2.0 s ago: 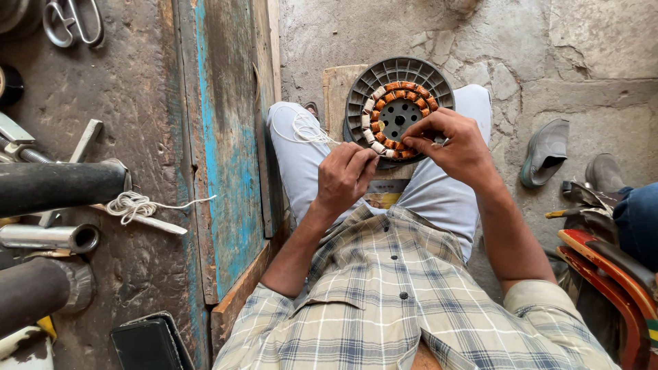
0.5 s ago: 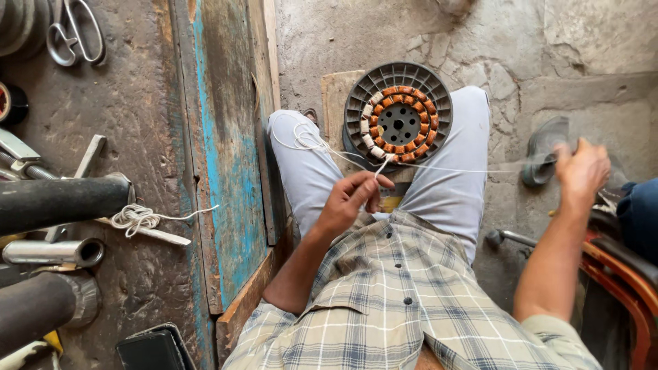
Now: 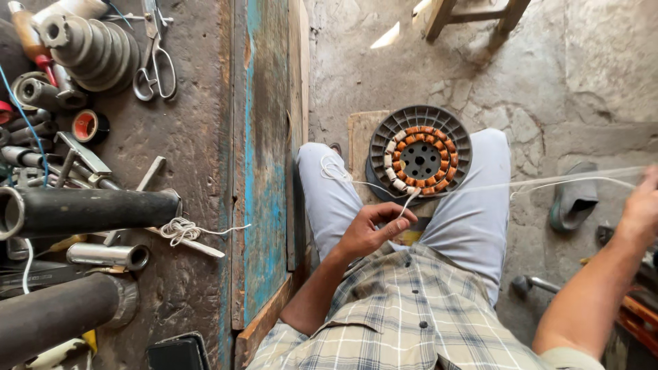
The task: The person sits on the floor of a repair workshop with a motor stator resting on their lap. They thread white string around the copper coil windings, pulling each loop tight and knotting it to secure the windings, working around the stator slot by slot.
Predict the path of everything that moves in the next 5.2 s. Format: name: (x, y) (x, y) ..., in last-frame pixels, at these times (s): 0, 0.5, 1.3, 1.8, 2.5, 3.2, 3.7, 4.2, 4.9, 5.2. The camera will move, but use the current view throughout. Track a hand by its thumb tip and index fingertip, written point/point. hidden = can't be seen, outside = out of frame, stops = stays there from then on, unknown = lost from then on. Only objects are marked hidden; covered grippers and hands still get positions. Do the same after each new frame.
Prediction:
white lacing string: (432, 195) (442, 190) (445, 195) (480, 183) (450, 187) (432, 194) (421, 193) (434, 190) (430, 168) (428, 165)
left hand: (406, 225)/(413, 221) (412, 229)/(418, 229) (416, 223)/(421, 225) (414, 213)/(419, 214) (419, 225)/(424, 223) (392, 196)/(408, 196) (406, 184)/(411, 174) (406, 198)/(409, 180) (412, 200)/(414, 190) (417, 207)/(415, 187)
right hand: (603, 163)/(612, 154) (601, 160)/(594, 162) (496, 178)/(509, 150) (585, 156)/(617, 129) (469, 182)/(483, 160) (443, 199)/(445, 190) (412, 209)/(411, 201) (415, 209)/(420, 206) (421, 180)/(429, 177) (430, 174)/(442, 163)

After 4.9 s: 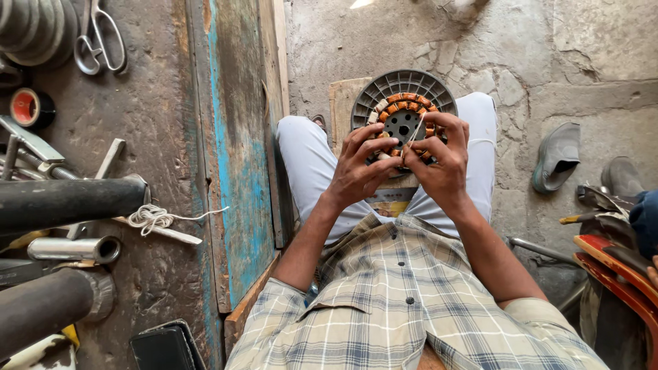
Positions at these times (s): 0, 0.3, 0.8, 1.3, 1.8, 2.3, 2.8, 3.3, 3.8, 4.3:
white lacing string: (414, 137) (413, 134) (456, 161) (429, 167) (415, 158) (437, 184) (436, 180) (451, 168) stops
right hand: (406, 150)/(414, 146) (415, 143)/(427, 131) (522, 161)/(521, 158) (415, 165)/(422, 144) (408, 164)/(398, 184) (398, 193)/(397, 204) (403, 179)/(401, 201) (436, 166)/(421, 190) (432, 175)/(420, 196) (413, 189)/(404, 207)

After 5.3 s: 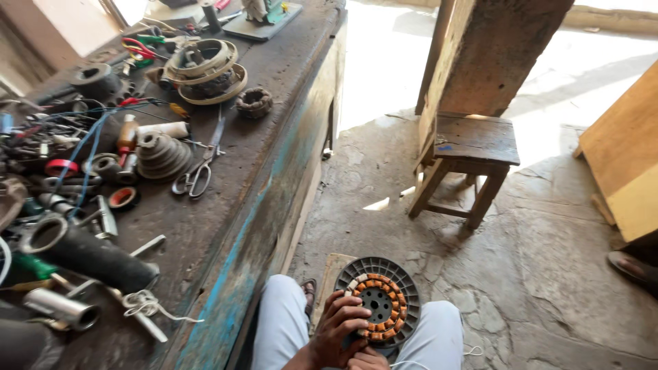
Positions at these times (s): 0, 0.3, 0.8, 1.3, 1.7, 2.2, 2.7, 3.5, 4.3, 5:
white lacing string: (403, 363) (415, 360) (363, 367) outside (412, 367) (364, 312) (353, 326) (350, 295) (323, 290) (335, 293)
left hand: (367, 339)/(364, 324) (364, 338)/(362, 323) (368, 342)/(366, 324) outside/(376, 366) outside/(364, 368) (303, 289)/(312, 295) (321, 315)/(328, 315) (290, 268)/(287, 258) (361, 342)/(366, 319) (344, 320)/(349, 318)
right hand: outside/(353, 369) outside outside outside (459, 361)/(460, 351) (427, 349)/(430, 340) (396, 342)/(400, 332) (409, 333)/(413, 326) (369, 336)/(373, 327) (374, 335)/(377, 327)

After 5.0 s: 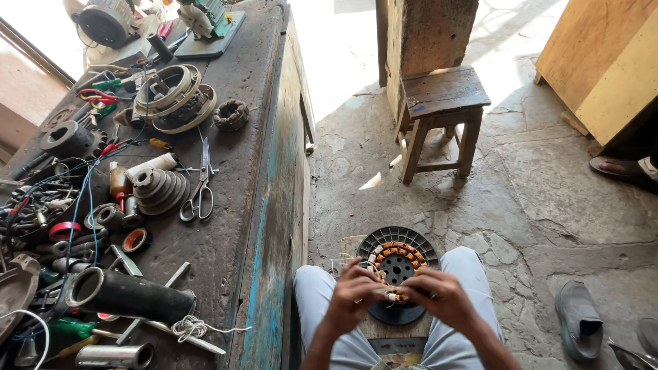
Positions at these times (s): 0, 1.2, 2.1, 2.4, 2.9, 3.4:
white lacing string: (360, 269) (350, 269) (351, 276) (361, 298) (357, 297) (352, 276)
left hand: (377, 291)/(380, 288) (392, 313)/(393, 298) (388, 325)/(387, 325) (390, 320)/(398, 315) (400, 317)/(400, 306) (388, 300)/(387, 293)
right hand: (407, 295)/(407, 287) (412, 312)/(412, 303) (515, 283)/(514, 283) (443, 306)/(446, 302) (411, 315)/(409, 304) (421, 307)/(417, 293)

